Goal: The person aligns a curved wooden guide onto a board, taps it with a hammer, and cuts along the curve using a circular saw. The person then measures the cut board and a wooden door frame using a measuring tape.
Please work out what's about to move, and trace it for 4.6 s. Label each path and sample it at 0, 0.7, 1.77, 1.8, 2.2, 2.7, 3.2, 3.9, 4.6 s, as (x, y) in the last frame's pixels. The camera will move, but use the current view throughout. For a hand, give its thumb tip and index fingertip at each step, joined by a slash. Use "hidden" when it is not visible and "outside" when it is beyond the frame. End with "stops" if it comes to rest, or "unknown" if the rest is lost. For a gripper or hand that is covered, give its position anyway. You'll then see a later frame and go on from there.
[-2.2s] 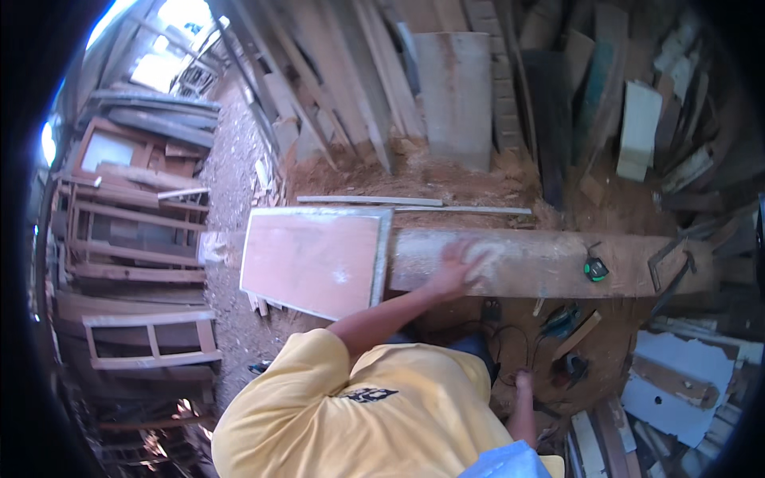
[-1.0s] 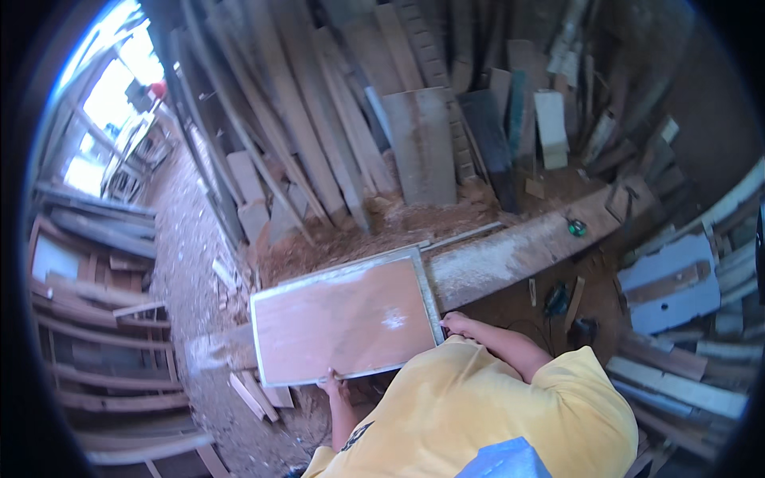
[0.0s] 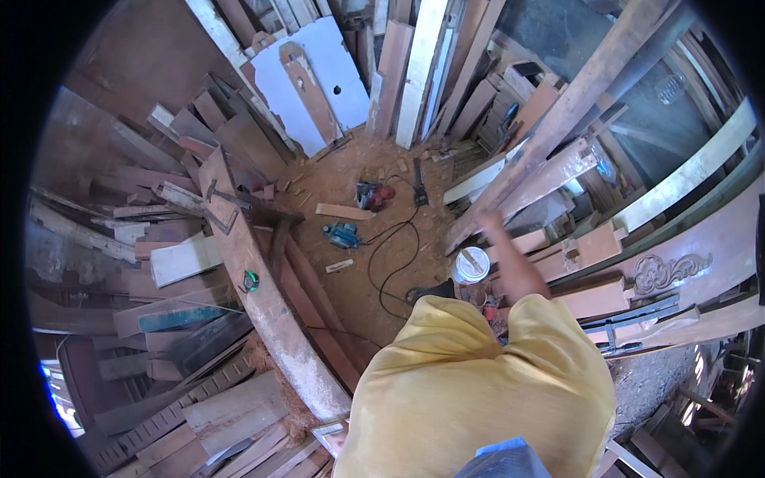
long curved wooden plank: (568, 119) (562, 116) (254, 91) (250, 104) (238, 163) (176, 218) (187, 226) (261, 235) (228, 237)
left hand: (322, 401)/(308, 409) (336, 393)/(322, 399) (345, 193)/(347, 190) (341, 198)/(342, 196) (335, 237)/(328, 238) (321, 259)/(321, 259) (317, 263)/(315, 264) (314, 255)/(311, 260) (313, 271)/(308, 270)
right hand: (476, 211)/(478, 212) (567, 110)/(579, 112) (374, 219)/(355, 187) (370, 223)/(349, 191) (357, 228)/(339, 214) (339, 262)/(323, 244) (324, 238)/(325, 236) (332, 242)/(330, 227) (322, 250)/(330, 238)

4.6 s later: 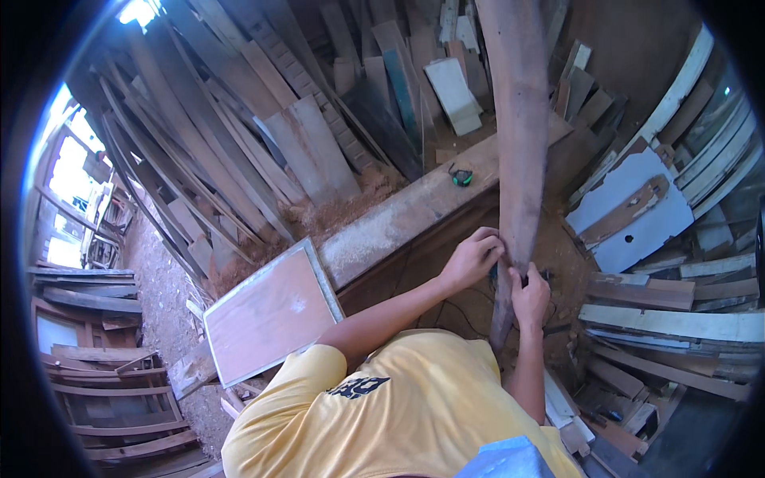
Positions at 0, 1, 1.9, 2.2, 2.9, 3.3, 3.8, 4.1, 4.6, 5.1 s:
long curved wooden plank: (522, 161) (464, 133) (491, 156) (403, 201) (315, 282) (278, 325) (289, 341) (296, 342) (279, 321) (289, 319)
left hand: (499, 255)/(499, 250) (443, 175)/(461, 140) (439, 164)/(435, 164) (339, 178)/(345, 177) (238, 295)/(243, 286) (250, 340)/(248, 332) (230, 366)/(234, 367) (235, 365)/(241, 367) (225, 356)/(230, 356) (254, 312)/(252, 315)
right hand: (519, 263)/(529, 269) (483, 147)/(487, 147) (491, 317)/(502, 297) (458, 323)/(465, 302) (419, 317)/(420, 309) (363, 286)/(379, 284) (425, 293)/(446, 300) (423, 290)/(428, 291) (401, 255)/(405, 252) (400, 257)/(407, 255)

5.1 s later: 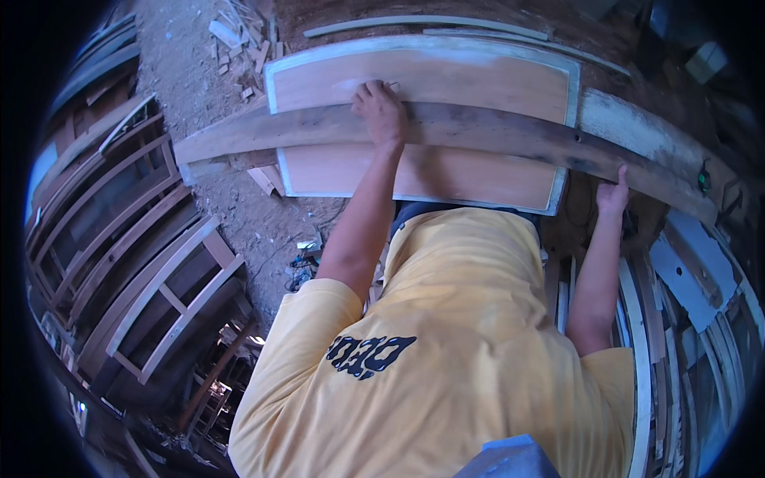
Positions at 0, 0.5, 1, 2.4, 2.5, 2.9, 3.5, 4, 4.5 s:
long curved wooden plank: (454, 127) (460, 131) (502, 134) (596, 154) (596, 154) (596, 154) (596, 154) (417, 124) (421, 124)
green and black tape measure: (704, 180) (704, 180) (704, 180) (714, 176) (724, 183) (720, 188) hidden hidden hidden
left hand: (388, 84)/(380, 86) (391, 88)/(386, 88) (304, 125)/(307, 128) (323, 205)/(316, 212) (328, 197)/(319, 205) (303, 205)/(293, 214) (300, 189)/(291, 185) (265, 145)/(272, 153) (255, 150)/(266, 154)
right hand: (623, 166)/(621, 160) (622, 169)/(618, 165) (622, 169)/(619, 161) (702, 174)/(714, 176) (714, 180)/(726, 187) (715, 190)/(724, 197) (636, 193)/(630, 202) (606, 171)/(596, 168) (597, 160)/(592, 162)

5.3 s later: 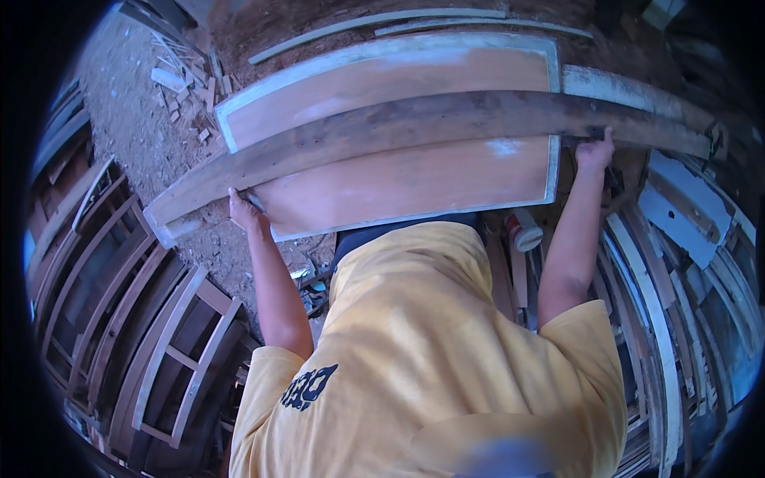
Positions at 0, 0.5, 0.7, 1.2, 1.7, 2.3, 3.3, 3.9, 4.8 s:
long curved wooden plank: (412, 122) (416, 126) (418, 124) (410, 126) (403, 133) (412, 131) (417, 133) (415, 144) (429, 153)
small dark marking pen: (251, 201) (250, 204) (250, 203) (250, 202) (250, 202) (246, 200) (248, 203) (251, 224) hidden
left hand: (229, 188)/(239, 181) (227, 193)/(234, 184) (226, 192)/(235, 182) (229, 189)/(238, 181) (226, 194)/(237, 187) (225, 193)/(236, 184) (225, 196)/(235, 185) (219, 220)/(228, 208) (250, 202)/(265, 193)
right hand: (607, 126)/(601, 119) (598, 128)/(595, 121) (598, 124)/(592, 115) (470, 129)/(478, 134) (460, 137)/(464, 142) (541, 128)/(540, 134) (577, 129)/(574, 135) (572, 121)/(573, 130) (625, 152)/(628, 149)

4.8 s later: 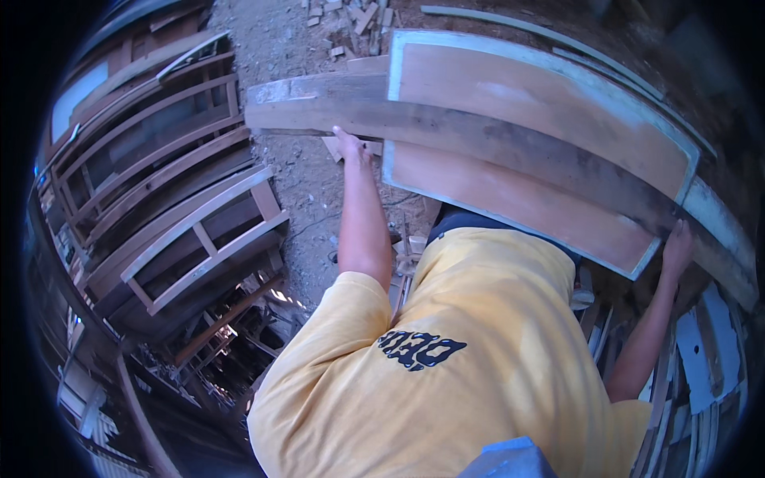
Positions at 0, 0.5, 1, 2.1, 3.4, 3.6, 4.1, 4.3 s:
long curved wooden plank: (520, 149) (530, 139) (518, 136) (504, 127) (532, 131) stops
left hand: (333, 127)/(348, 126) (322, 111)/(337, 115) (316, 113)/(329, 118) (398, 109)/(396, 103) (330, 116)/(322, 108) stops
right hand: (678, 221)/(681, 220) (656, 195)/(655, 199) (618, 177)/(619, 181) (622, 179)/(628, 181) (652, 194)/(664, 197) stops

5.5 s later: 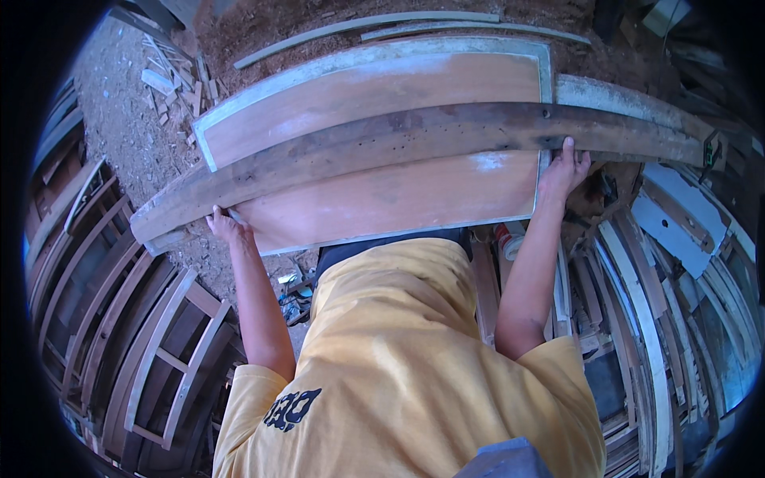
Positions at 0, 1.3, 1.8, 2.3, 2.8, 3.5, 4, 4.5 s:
long curved wooden plank: (400, 137) (348, 144) (350, 145) (349, 146) (366, 143) (394, 139) (361, 143) (349, 147)

